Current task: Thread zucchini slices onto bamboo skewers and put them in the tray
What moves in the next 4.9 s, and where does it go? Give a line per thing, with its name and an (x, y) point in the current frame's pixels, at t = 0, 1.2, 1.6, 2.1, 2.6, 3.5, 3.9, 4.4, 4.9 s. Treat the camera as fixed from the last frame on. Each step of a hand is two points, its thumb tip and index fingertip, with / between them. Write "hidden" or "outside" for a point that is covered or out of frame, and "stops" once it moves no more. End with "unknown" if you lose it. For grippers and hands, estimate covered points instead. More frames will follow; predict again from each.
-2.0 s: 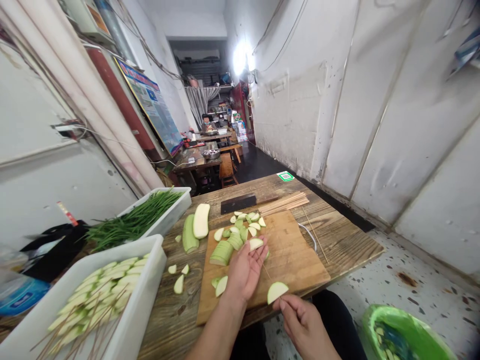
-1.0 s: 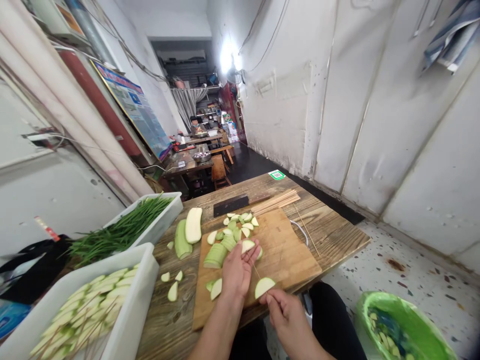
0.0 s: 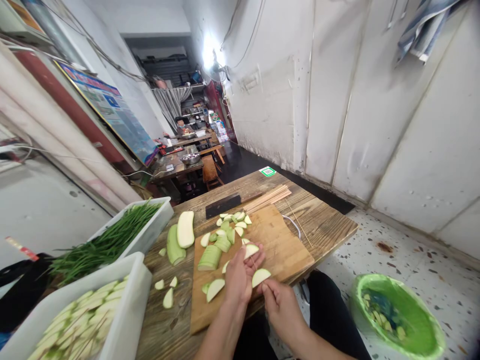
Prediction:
bamboo skewer: (257, 265) (283, 252) (284, 252) (272, 262) (269, 266) stops
half-moon zucchini slice: (260, 276) (284, 255) (285, 255) (277, 268) (273, 272) (273, 272) (273, 272) (271, 269) (269, 269)
half-moon zucchini slice: (251, 250) (279, 245) (280, 245) (269, 258) (266, 262) (266, 261) (266, 262) stops
half-moon zucchini slice: (247, 219) (247, 219) (255, 221) (254, 229) (248, 232) (250, 234) stops
left hand: (245, 246)/(250, 243) (245, 220)/(244, 222) (256, 223)/(255, 221) (252, 229)/(252, 227) (245, 232)/(246, 229) (247, 233)/(247, 231) (248, 234)/(248, 232) (250, 234)/(252, 233) (251, 230)/(252, 232)
right hand: (262, 284)/(257, 301) (286, 262)/(282, 272) (288, 263)/(282, 272) (280, 276)/(278, 291) (277, 279)/(274, 294) (276, 279)/(271, 293) (276, 279)/(271, 294) (274, 276)/(271, 292) (272, 277)/(267, 291)

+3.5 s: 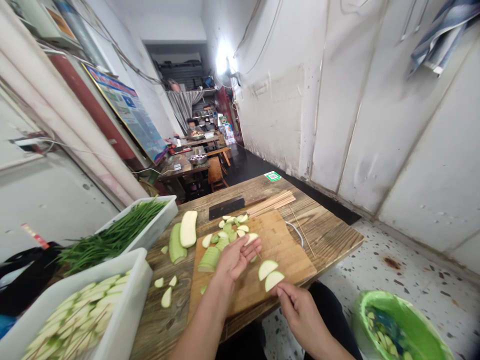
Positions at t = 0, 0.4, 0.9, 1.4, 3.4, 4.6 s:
bamboo skewer: (269, 273) (269, 272) (268, 271) (267, 271) (280, 259) (275, 266)
half-moon zucchini slice: (274, 280) (273, 279) (272, 277) (269, 277) (282, 265) (278, 273)
half-moon zucchini slice: (267, 268) (266, 268) (266, 265) (264, 265) (278, 254) (272, 261)
half-moon zucchini slice: (252, 238) (253, 239) (256, 240) (255, 239) (275, 245) (268, 251)
half-moon zucchini slice: (243, 228) (243, 228) (243, 228) (243, 228) hidden (254, 230)
right hand: (276, 287)/(271, 302) (276, 287)/(270, 303) (274, 284)/(270, 300) (272, 285)/(266, 299) (285, 272)/(281, 285) (281, 281)/(277, 295)

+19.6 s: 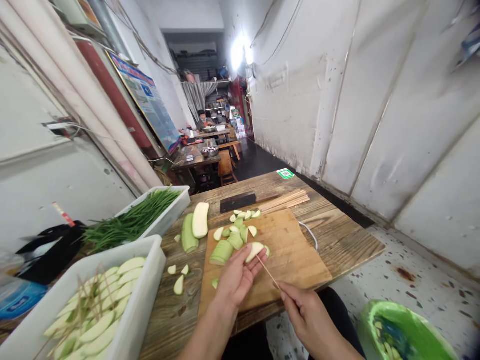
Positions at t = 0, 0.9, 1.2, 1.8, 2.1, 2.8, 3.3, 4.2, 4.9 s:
bamboo skewer: (276, 283) (280, 280) (285, 284) (294, 292) (294, 292) (295, 291) (296, 295) (290, 284) (302, 266)
half-moon zucchini slice: (255, 250) (265, 250) (271, 251) (275, 247) (275, 248) (278, 250) (280, 255) (274, 252) (300, 259)
left hand: (252, 247)/(254, 245) (261, 244)/(266, 243) (268, 245)/(270, 245) (272, 242)/(274, 241) (271, 242)/(274, 239) (274, 244)/(279, 244) (276, 247)/(279, 250) (270, 247)/(271, 246) (271, 241)/(274, 232)
right hand: (280, 291)/(267, 289) (281, 286)/(270, 286) (283, 288)/(271, 285) (283, 273)/(272, 254) (283, 276)/(272, 253) (285, 274)/(272, 260) (283, 274)/(271, 269) (294, 294)/(289, 310) (302, 270)/(295, 278)

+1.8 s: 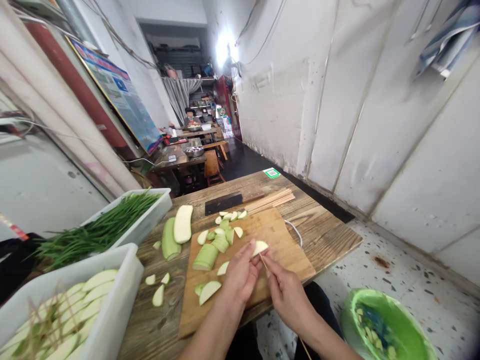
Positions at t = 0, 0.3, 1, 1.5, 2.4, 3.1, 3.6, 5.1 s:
bamboo skewer: (277, 290) (278, 290) (279, 290) (280, 293) (274, 283) (287, 264) (284, 268) (276, 285)
half-moon zucchini slice: (259, 247) (260, 247) (263, 250) (265, 254) (259, 252) (284, 257) (282, 264) (277, 285)
small zucchini slice: (239, 232) (239, 232) (239, 232) (239, 232) (239, 232) (244, 230) (248, 228) (250, 242)
left hand: (257, 242)/(259, 241) (256, 242)/(259, 239) (259, 244)/(263, 244) (261, 247)/(264, 249) (255, 247)/(256, 246) (256, 241)/(259, 231) (250, 230)/(250, 227) (249, 239)/(255, 238)
right hand: (267, 273)/(256, 254) (268, 275)/(256, 253) (270, 273)/(256, 260) (268, 273)/(255, 269) (279, 292)/(274, 308) (286, 267)/(280, 276) (285, 274)/(279, 283) (280, 295)/(276, 312)

